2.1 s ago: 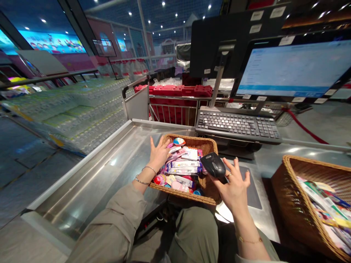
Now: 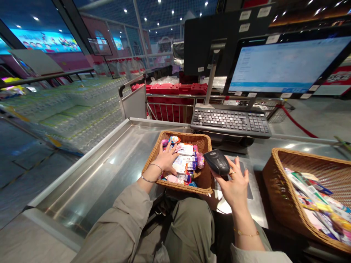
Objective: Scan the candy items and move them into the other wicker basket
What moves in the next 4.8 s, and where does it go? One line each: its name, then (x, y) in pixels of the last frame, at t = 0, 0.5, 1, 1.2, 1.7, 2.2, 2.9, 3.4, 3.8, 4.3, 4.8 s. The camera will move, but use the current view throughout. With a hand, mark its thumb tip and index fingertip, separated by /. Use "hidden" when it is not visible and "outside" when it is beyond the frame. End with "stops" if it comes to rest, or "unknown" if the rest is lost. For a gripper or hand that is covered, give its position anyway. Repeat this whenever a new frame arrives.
black handheld barcode scanner: (217, 162) (218, 163) (222, 163) (227, 163) (240, 164) (242, 165) (241, 166) (242, 166) (244, 166) (247, 166) (259, 167)
white and red chocolate box: (185, 150) (186, 151) (194, 152) (201, 151) (213, 148) (216, 145) (215, 145) (215, 145) (215, 145) (216, 145) (220, 145)
left hand: (177, 174)/(180, 155) (177, 171)/(182, 152) (186, 156)/(193, 141) (192, 154)/(199, 139) (202, 152)/(211, 135) (206, 150)/(215, 133) (204, 150)/(214, 132) (207, 150)/(215, 132) (208, 150)/(215, 132) (208, 151)/(217, 133) (215, 153)/(223, 133)
right hand: (213, 171)/(217, 170) (216, 171)/(218, 169) (222, 172)/(223, 170) (228, 172)/(229, 169) (242, 175)/(242, 168) (245, 176)/(245, 169) (245, 177)/(245, 168) (244, 177)/(244, 168) (245, 177)/(247, 168) (248, 177)/(250, 168) (258, 178)/(263, 170)

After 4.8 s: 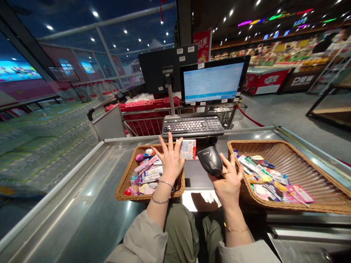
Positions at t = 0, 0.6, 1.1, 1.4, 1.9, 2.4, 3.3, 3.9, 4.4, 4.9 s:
black handheld barcode scanner: (210, 161) (224, 160) (239, 160) (256, 161) (284, 166) (300, 170) (223, 155) (188, 147) (195, 151) (195, 150)
white and red chocolate box: (188, 149) (196, 148) (207, 148) (214, 148) (228, 149) (248, 163) stops
left hand: (181, 157)/(182, 139) (194, 157)/(191, 137) (210, 158)/(204, 137) (219, 158)/(214, 136) (231, 157)/(233, 135) (252, 156)/(256, 133) (191, 164)/(182, 146) (174, 165)/(168, 149) (176, 176)/(175, 154) (179, 176)/(176, 160)
right hand: (211, 169)/(213, 163) (220, 169)/(226, 161) (230, 167)/(243, 159) (242, 165)/(268, 161) (267, 165)/(293, 168) (282, 167)/(309, 176) (216, 162)/(222, 156) (189, 153)/(191, 152) (193, 156)/(196, 157) (192, 156)/(197, 157)

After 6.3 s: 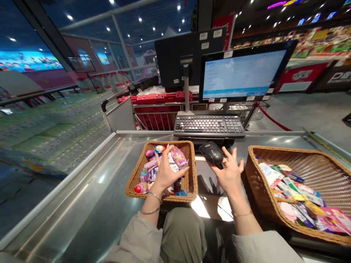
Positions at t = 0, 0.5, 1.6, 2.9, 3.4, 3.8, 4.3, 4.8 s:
black handheld barcode scanner: (212, 153) (213, 153) (214, 153) (215, 153) (216, 153) (216, 154) (216, 160) (215, 162)
pink bottle-shaped candy container: (178, 157) (179, 159) (174, 157) (187, 151) (189, 154) (191, 153) (196, 151) (196, 151)
left hand: (186, 167)/(174, 147) (185, 169)/(175, 151) (159, 152)/(182, 157) (188, 156)/(188, 146) (190, 158)/(190, 147) (192, 157)/(191, 147) (195, 157)/(194, 146) (194, 157)/(195, 146)
right hand: (210, 161)/(213, 162) (211, 161)/(215, 161) (212, 161)/(216, 163) (213, 161)/(217, 162) (214, 161)/(217, 160) (214, 163)/(218, 164) (219, 170)/(219, 168) (217, 171)/(218, 170)

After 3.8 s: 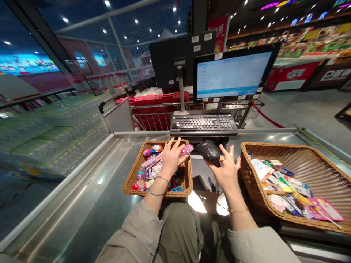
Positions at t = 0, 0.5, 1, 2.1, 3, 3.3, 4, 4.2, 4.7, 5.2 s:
black handheld barcode scanner: (209, 151) (209, 156) (208, 159) stops
right hand: (206, 159)/(211, 160) (211, 165)/(212, 163) (210, 167)/(211, 166) (209, 168)/(209, 165) stops

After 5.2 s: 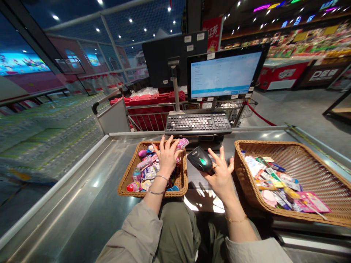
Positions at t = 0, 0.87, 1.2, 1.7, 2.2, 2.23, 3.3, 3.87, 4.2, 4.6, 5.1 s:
black handheld barcode scanner: (200, 159) (202, 158) (204, 158) (210, 158) (217, 157) (218, 157) (247, 156) (275, 161) (293, 167) (270, 160) (223, 156)
pink bottle-shaped candy container: hidden (183, 143) (185, 144) (190, 143) (197, 142) (197, 142) (219, 139) (238, 141) (253, 151) (259, 154) (266, 159)
right hand: (202, 168)/(202, 165) (204, 167)/(204, 165) (205, 167)/(206, 164) (211, 166)/(212, 165) (217, 166)/(219, 163) (217, 166)/(219, 163) (238, 162)/(251, 155) (260, 162)/(285, 162) (275, 165)/(310, 172) (257, 162)/(284, 161) (219, 164)/(223, 161)

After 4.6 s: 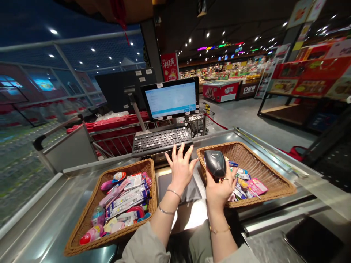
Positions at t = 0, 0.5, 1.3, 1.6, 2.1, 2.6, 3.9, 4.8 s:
black handheld barcode scanner: (215, 164) (183, 169) (163, 178) (158, 181) (156, 183) (155, 184) (157, 183) (159, 181)
white and purple candy bar: (128, 197) (128, 197) (128, 197) (128, 197) (128, 197) (128, 197) (126, 195) (131, 183)
left hand: (195, 160)/(193, 147) (166, 171)/(161, 159) (143, 184)/(139, 173) (138, 187)/(134, 176) (132, 199)/(127, 184) (129, 211)/(128, 203) (123, 198)/(126, 196) (134, 187)/(133, 179)
right hand: (207, 168)/(224, 161) (181, 177)/(185, 173) (163, 187)/(166, 184) (159, 190)/(161, 188) (155, 193)/(159, 190) (154, 193)/(159, 190) (156, 192)/(160, 190) (158, 191)/(162, 188)

